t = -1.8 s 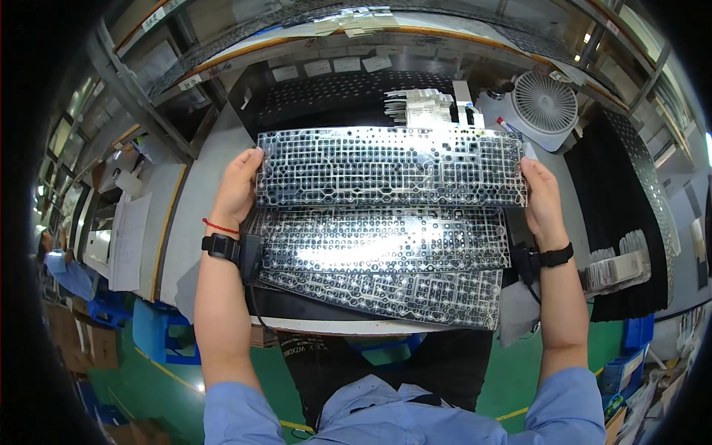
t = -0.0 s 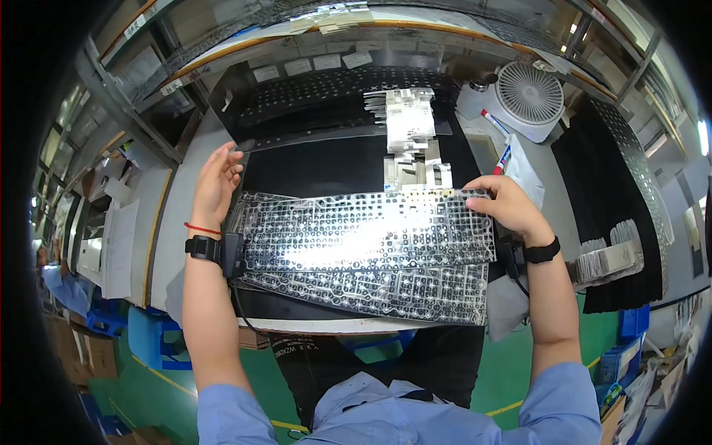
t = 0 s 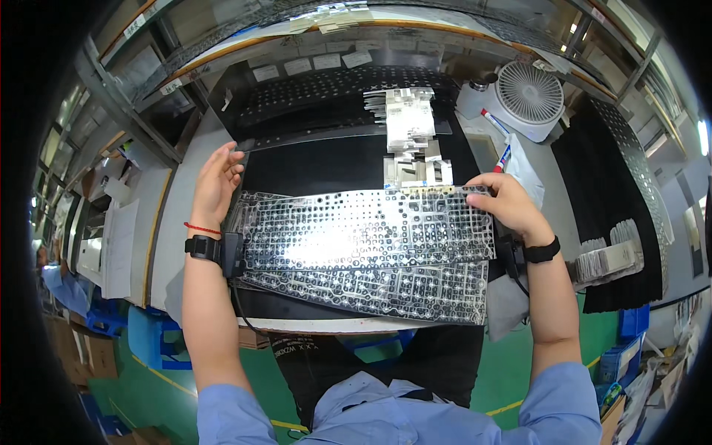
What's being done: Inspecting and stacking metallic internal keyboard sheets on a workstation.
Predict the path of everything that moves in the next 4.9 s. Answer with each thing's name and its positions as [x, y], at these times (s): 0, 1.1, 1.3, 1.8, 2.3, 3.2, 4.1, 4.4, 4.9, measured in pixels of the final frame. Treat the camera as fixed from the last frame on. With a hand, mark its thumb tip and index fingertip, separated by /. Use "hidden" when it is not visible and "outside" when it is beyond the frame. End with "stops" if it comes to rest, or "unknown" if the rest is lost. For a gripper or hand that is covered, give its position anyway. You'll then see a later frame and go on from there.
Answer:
metallic keyboard sheet with black back: [369, 228] [369, 156] [370, 156] [371, 145] [369, 155] [341, 86] stops
left hand: [223, 150]/[234, 144] [235, 153]/[246, 152] [236, 153]/[246, 152] [232, 153]/[242, 151] [235, 151]/[243, 138] [222, 147]/[228, 138] [391, 199]/[378, 202] [369, 168]/[364, 176] [395, 381]/[400, 378]
right hand: [469, 199]/[465, 192] [497, 158]/[488, 162] [499, 157]/[490, 164] [505, 154]/[496, 162] [499, 160]/[498, 151] [495, 162]/[493, 145] [473, 168]/[470, 157] [469, 168]/[467, 159] [453, 203]/[453, 200]

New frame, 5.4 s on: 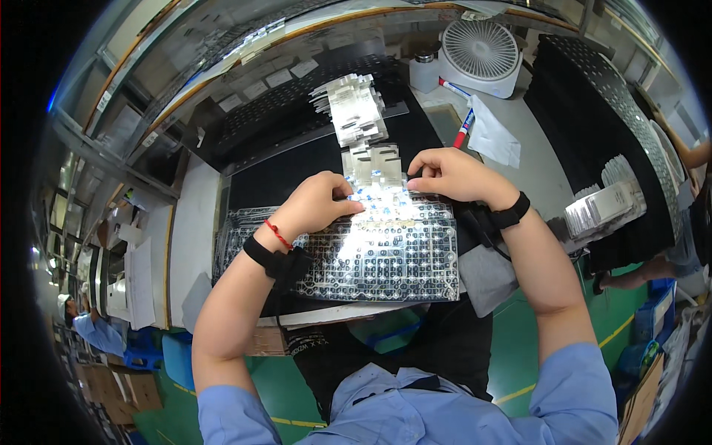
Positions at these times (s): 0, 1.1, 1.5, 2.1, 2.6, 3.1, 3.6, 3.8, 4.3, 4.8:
metallic keyboard sheet with black back: [343, 259] [347, 244] [349, 214] [344, 197] [340, 194] [341, 193] [338, 190] [340, 195] [344, 202] [346, 197]
left hand: [354, 205]/[345, 198] [339, 180]/[335, 191] [262, 166]/[267, 173] [231, 187]/[238, 189] [232, 182]/[241, 185] [228, 180]/[239, 183] [257, 205]/[241, 164] [272, 216]/[259, 174] [253, 187]/[256, 190] [204, 202]/[212, 202]
right hand: [412, 189]/[414, 179] [426, 205]/[419, 186] [430, 151]/[433, 152] [439, 153]/[436, 148] [441, 148]/[439, 147] [439, 145]/[434, 140] [437, 143]/[433, 140] [434, 146]/[430, 142] stops

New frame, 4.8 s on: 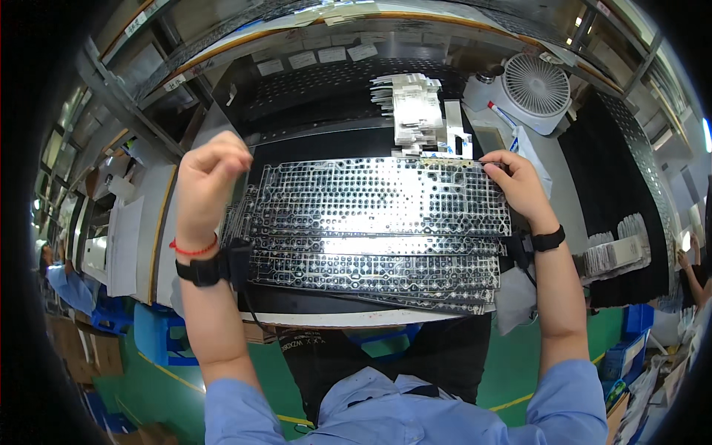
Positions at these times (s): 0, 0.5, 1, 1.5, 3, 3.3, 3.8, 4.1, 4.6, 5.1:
metallic keyboard sheet with black back: [382, 196] [385, 194] [386, 183] [383, 157] [389, 154] [387, 162] [389, 160] [393, 159] [389, 166] [389, 167]
left hand: [245, 169]/[252, 171] [382, 349]/[369, 340] [253, 142]/[266, 146] [246, 140]/[259, 143] [301, 151]/[297, 130] [388, 225]/[408, 180] [405, 256]/[415, 243] [375, 302]/[375, 294] [263, 149]/[269, 146] [256, 143]/[261, 142]
right hand: [485, 169]/[481, 163] [487, 168]/[482, 163] [492, 159]/[486, 156] [498, 154]/[486, 144] [500, 153]/[489, 141] [491, 163]/[478, 147] [494, 163]/[480, 145] [496, 159]/[483, 146] [511, 146]/[493, 150] [508, 149]/[494, 149]

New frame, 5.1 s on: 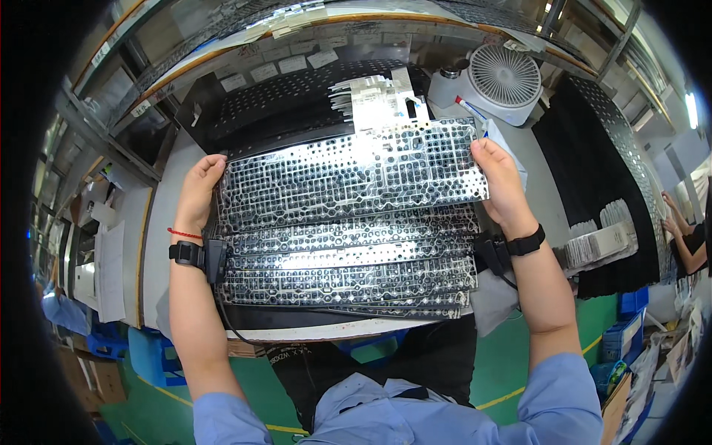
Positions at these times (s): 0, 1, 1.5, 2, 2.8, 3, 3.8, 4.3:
metallic keyboard sheet with black back: [354, 175] [357, 197] [347, 135] [303, 86] stops
metallic keyboard sheet with black back: [350, 231] [350, 231] [350, 231] [350, 231] [347, 202] [352, 192] [347, 188] [349, 199]
left hand: [223, 162]/[228, 160] [230, 179]/[237, 170] [211, 155]/[220, 158] [191, 151]/[203, 143] [215, 159]/[228, 156] [225, 166]/[233, 160] [218, 169]/[232, 158] [224, 170]/[232, 162]
right hand: [474, 145]/[460, 147] [477, 154]/[460, 147] [480, 150]/[483, 171] [474, 148]/[465, 152] [471, 150]/[465, 142] [477, 146]/[472, 138] [477, 154]/[477, 125] [480, 149]/[484, 119]

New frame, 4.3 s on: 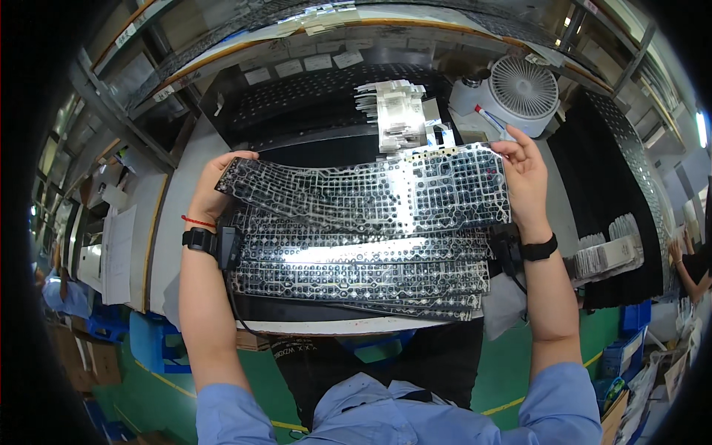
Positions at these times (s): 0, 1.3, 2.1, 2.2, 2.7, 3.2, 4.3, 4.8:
metallic keyboard sheet with black back: [370, 198] [331, 87] stops
metallic keyboard sheet with black back: [362, 248] [362, 248] [369, 198] [369, 195] [364, 188] [367, 192] [377, 217] [378, 231]
left hand: [245, 161]/[254, 154] [217, 144]/[226, 137] [249, 161]/[257, 160] [246, 158]/[253, 156] [239, 155]/[246, 149] [240, 156]/[247, 148] [393, 269]/[408, 234] [429, 333]/[450, 301]
right hand: [499, 158]/[505, 128] [482, 164]/[477, 159] [476, 170]/[475, 171] [480, 169]/[477, 164] [487, 165]/[483, 148] [471, 183]/[465, 162] [459, 200]/[446, 181] [455, 212]/[440, 185]

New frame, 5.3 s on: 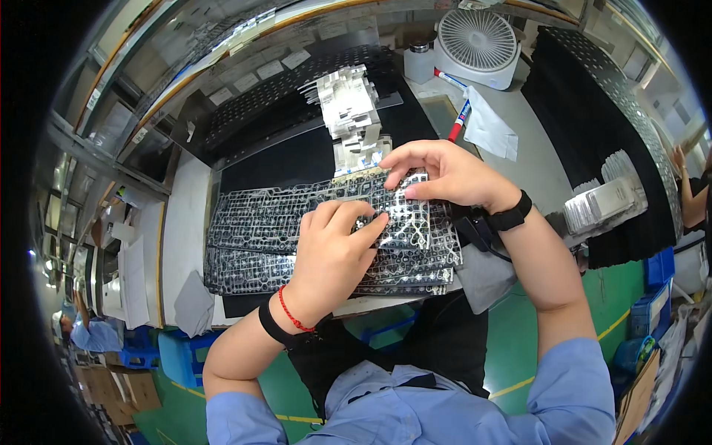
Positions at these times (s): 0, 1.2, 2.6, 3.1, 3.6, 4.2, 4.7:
metallic keyboard sheet with black back: [327, 216] [331, 219] [344, 162] [339, 162] [317, 133] [331, 148] [283, 87]
left hand: [364, 247]/[385, 223] [367, 275]/[366, 225] [225, 186]/[230, 163] [231, 182]/[234, 163] [211, 166]/[219, 170] [221, 172]/[226, 174] [194, 166]/[203, 158]
right hand: [407, 197]/[381, 166] [417, 192]/[386, 166] [451, 130]/[436, 109] [454, 130]/[439, 107] [501, 95]/[447, 90] [431, 132]/[428, 117] [445, 119]/[436, 107]

